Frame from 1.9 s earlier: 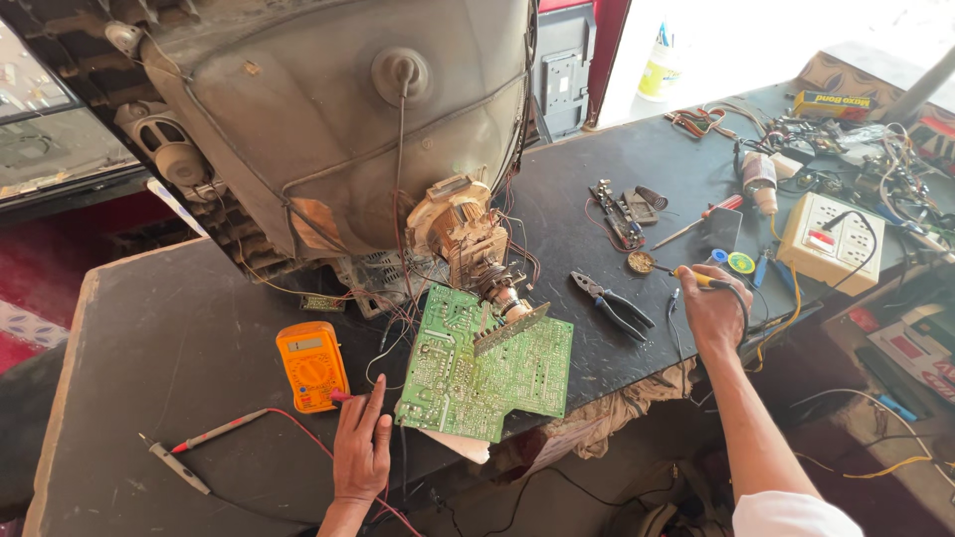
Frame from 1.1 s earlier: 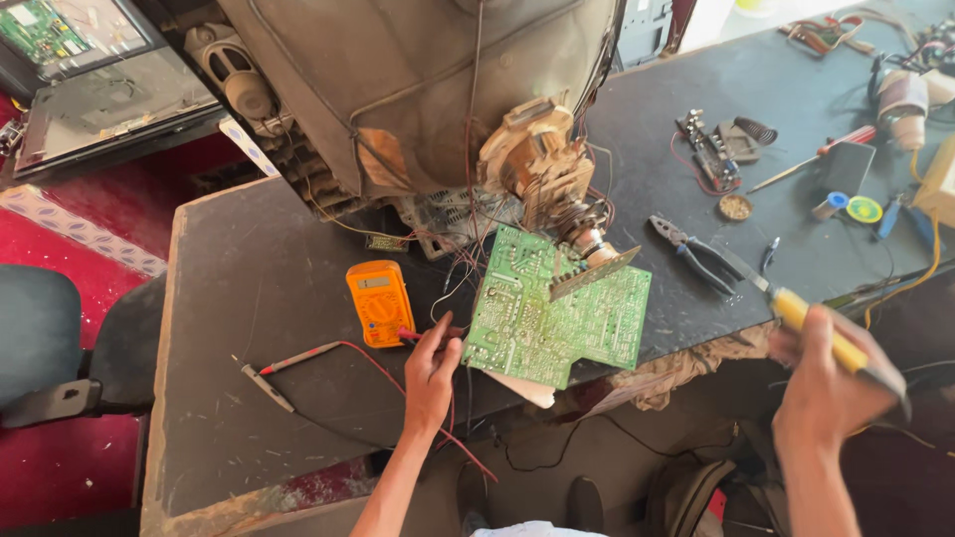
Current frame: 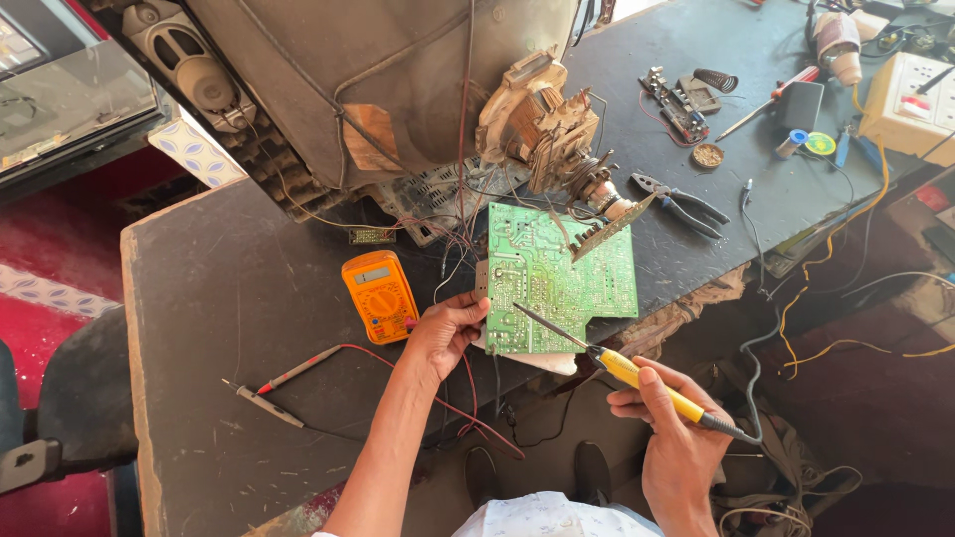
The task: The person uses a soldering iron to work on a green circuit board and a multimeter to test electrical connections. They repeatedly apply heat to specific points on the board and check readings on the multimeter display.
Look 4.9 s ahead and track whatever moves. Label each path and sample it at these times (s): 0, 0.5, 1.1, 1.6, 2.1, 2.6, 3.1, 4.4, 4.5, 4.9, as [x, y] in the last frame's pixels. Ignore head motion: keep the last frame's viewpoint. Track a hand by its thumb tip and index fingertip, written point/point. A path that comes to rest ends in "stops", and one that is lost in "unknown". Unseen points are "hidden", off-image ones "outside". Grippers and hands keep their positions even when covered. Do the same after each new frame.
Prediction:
yellow soldering iron: [625, 370] [634, 380] [625, 392] [620, 383] [618, 384] [598, 388] [605, 381] [620, 381] [622, 383] [635, 386]
green circuit board: [560, 277] [560, 296] [566, 303] [571, 298] [570, 301] [563, 307] [569, 317] [574, 326] [575, 327] [580, 333]
left hand: [487, 302]/[490, 296] [482, 322]/[492, 308] [486, 331]/[498, 324] [487, 325]/[493, 326] [484, 326]/[492, 328] [478, 330]/[490, 331] [484, 339]/[495, 342] [486, 346]/[499, 348] [488, 348]/[500, 351] [490, 353]/[501, 355]
right hand: [652, 372]/[639, 361] [661, 383]/[651, 371] [650, 396]/[639, 381] [642, 387]/[634, 370] [637, 387]/[628, 369] [598, 394]/[597, 376] [603, 385]/[602, 367] [626, 380]/[623, 363] [636, 381]/[632, 366] [660, 383]/[651, 376]

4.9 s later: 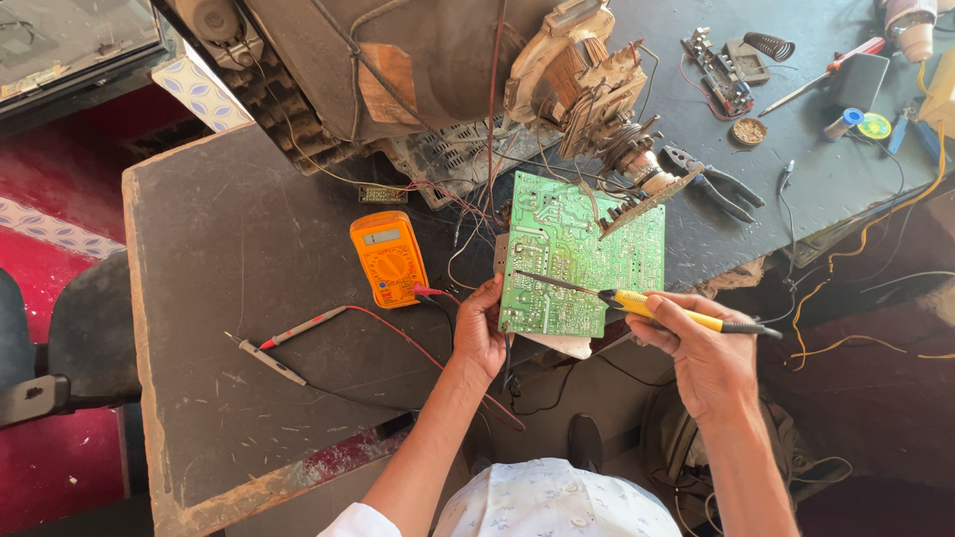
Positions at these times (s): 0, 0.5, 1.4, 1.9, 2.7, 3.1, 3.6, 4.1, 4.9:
yellow soldering iron: [634, 303] [633, 317] [603, 333] [598, 319] [568, 275] [564, 266] [575, 278] [630, 332] [715, 361]
green circuit board: [583, 255] [583, 257] [581, 255] [577, 250] [567, 239] [567, 239] [572, 244] [567, 246] [629, 234]
left hand: [495, 277]/[505, 280] [494, 279]/[505, 282] [491, 278]/[502, 282] [490, 274]/[499, 279] [484, 262]/[495, 266] [485, 262]/[496, 265] [486, 269]/[496, 273] [483, 270]/[492, 275] [535, 295]/[514, 271]
right hand: [658, 299]/[650, 295] [658, 317]/[647, 311] [599, 343]/[604, 314] [592, 322]/[599, 299] [553, 282]/[551, 255] [550, 273]/[548, 250] [555, 281]/[555, 258] [671, 334]/[656, 326] [739, 349]/[721, 366]

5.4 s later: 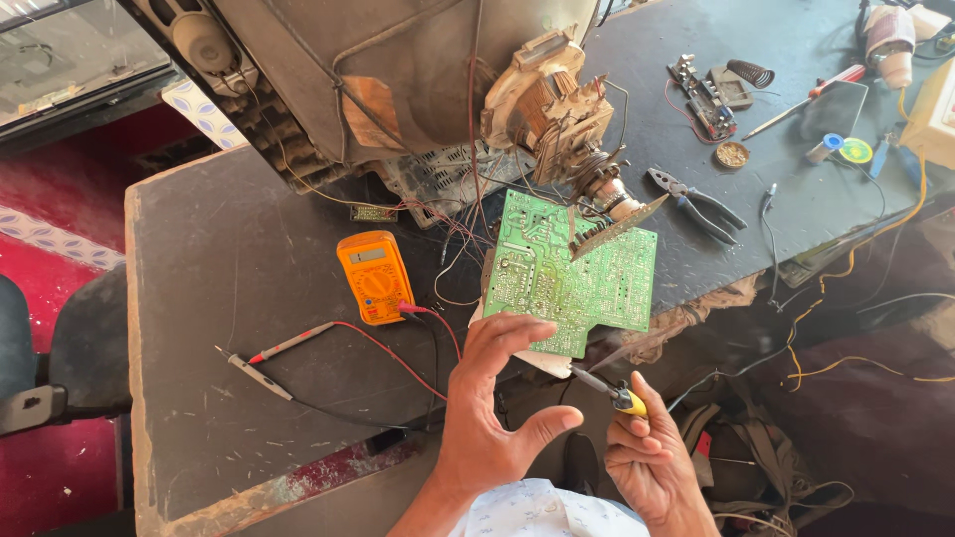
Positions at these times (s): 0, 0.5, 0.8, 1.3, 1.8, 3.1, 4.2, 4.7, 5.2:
yellow soldering iron: [625, 400] [623, 399] [620, 398] [624, 398] [622, 406] [639, 426] [644, 421] [649, 433] [643, 429]
left hand: [588, 420]/[550, 330] [595, 410]/[570, 357] [585, 396]/[563, 375] [520, 382]/[511, 352] [573, 433]/[545, 378] [583, 457]/[549, 401] [580, 448]/[559, 402] [537, 385]/[534, 410] [594, 462]/[578, 417]
right hand: [646, 379]/[634, 407] [644, 377]/[633, 408] [638, 373]/[633, 409] [648, 371]/[633, 402] [650, 393]/[628, 398] [664, 444]/[670, 419] [664, 431]/[665, 410] [668, 445]/[668, 422] [665, 424]/[649, 418]

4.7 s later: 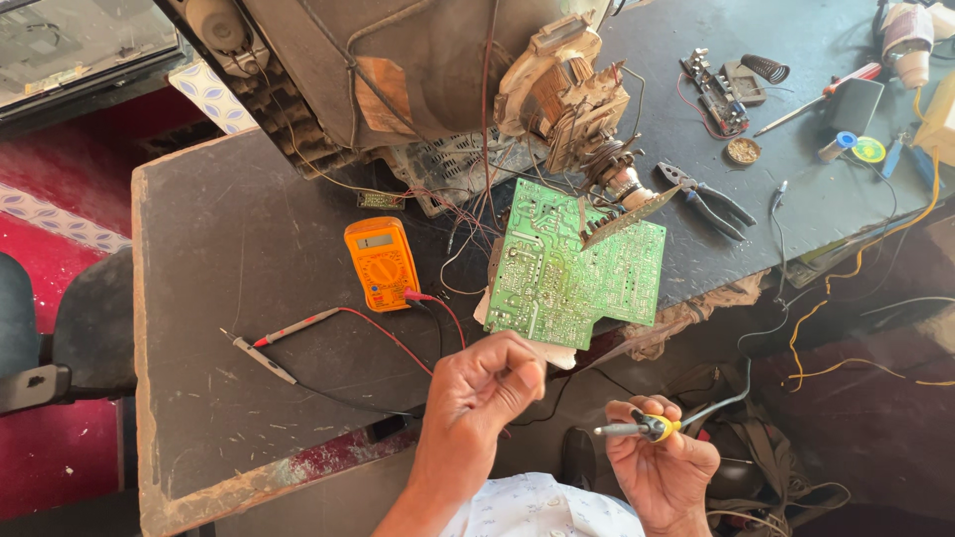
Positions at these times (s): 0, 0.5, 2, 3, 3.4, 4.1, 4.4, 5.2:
yellow soldering iron: [654, 428] [648, 423] [628, 430] [621, 410] [611, 405] [880, 256] [866, 157] [847, 122]
left hand: [542, 369]/[538, 394] [599, 448]/[584, 400] [601, 437]/[593, 430] [504, 344]/[511, 365] [570, 402]/[558, 383] [447, 303]/[445, 293] [435, 310]/[431, 297] [455, 296]/[451, 285]
right hand: [673, 441]/[675, 418] [672, 419]/[655, 413] [643, 400]/[626, 422] [635, 384]/[615, 404] [626, 378]/[607, 396] [933, 269]/[911, 266] [868, 148]/[875, 149] [832, 107]/[846, 108]

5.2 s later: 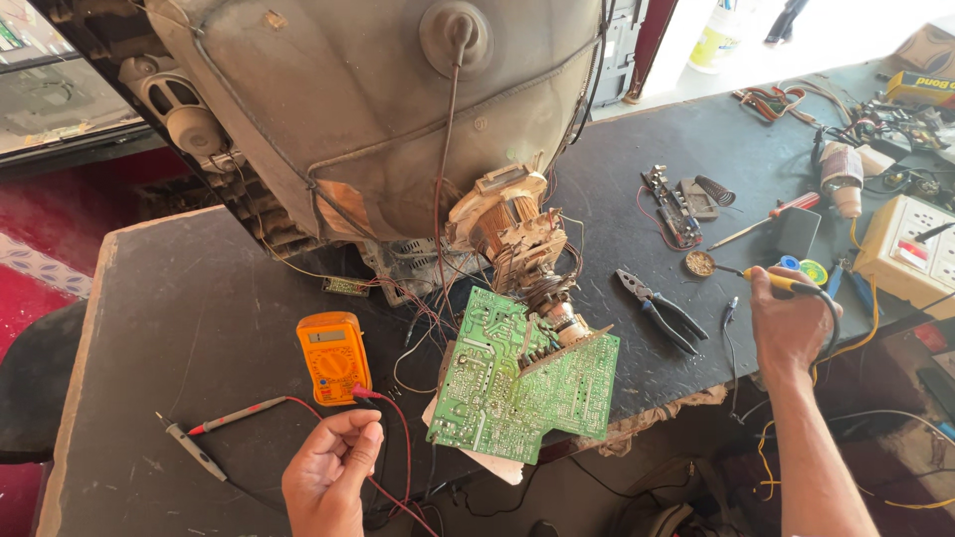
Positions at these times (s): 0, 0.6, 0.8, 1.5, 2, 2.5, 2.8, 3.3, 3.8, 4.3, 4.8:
yellow soldering iron: [770, 279] [810, 295] [801, 389] [678, 471] [592, 506] [558, 529] outside outside outside outside outside
left hand: [375, 432]/[373, 417] [373, 426]/[372, 415] [360, 431]/[360, 420] [376, 441]/[376, 432] [418, 501]/[408, 477] outside outside outside outside outside outside
right hand: [756, 264]/[769, 265] [827, 286]/[829, 284] [849, 391]/[832, 406] [682, 455]/[672, 480] [606, 476]/[583, 515] [573, 497]/outside [567, 509]/outside [573, 517]/outside [570, 529]/outside [568, 536]/outside [564, 535]/outside

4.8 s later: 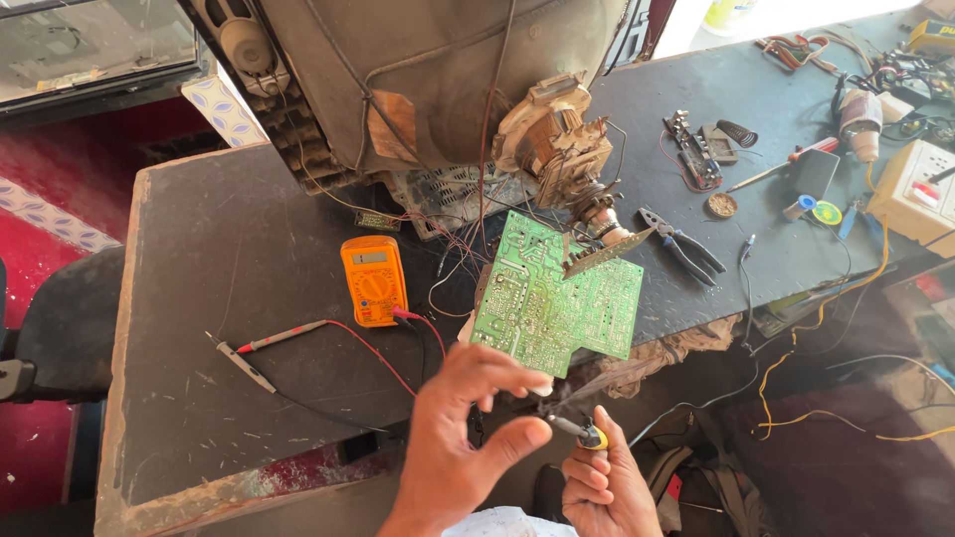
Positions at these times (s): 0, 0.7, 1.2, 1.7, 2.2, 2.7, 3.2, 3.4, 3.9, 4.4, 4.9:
yellow soldering iron: [589, 436] [604, 381] [559, 369] [574, 341] [580, 349] [572, 339] [561, 327] [553, 318] [532, 292] [535, 285] [540, 283]
left hand: [534, 425]/[522, 405] [466, 290]/[470, 284] [470, 280]/[474, 284] [473, 275]/[478, 282] [475, 276]/[489, 284] [475, 276]/[493, 284] [474, 274]/[492, 278] stops
right hand: [608, 411]/[604, 455] [619, 388]/[618, 374] [558, 370]/[572, 359] [572, 345]/[582, 331] [581, 352]/[588, 340] [567, 341]/[579, 328] [555, 330]/[568, 315] [546, 323]/[557, 308] [523, 296]/[530, 280] [528, 287]/[530, 272] [528, 283]/[537, 273]

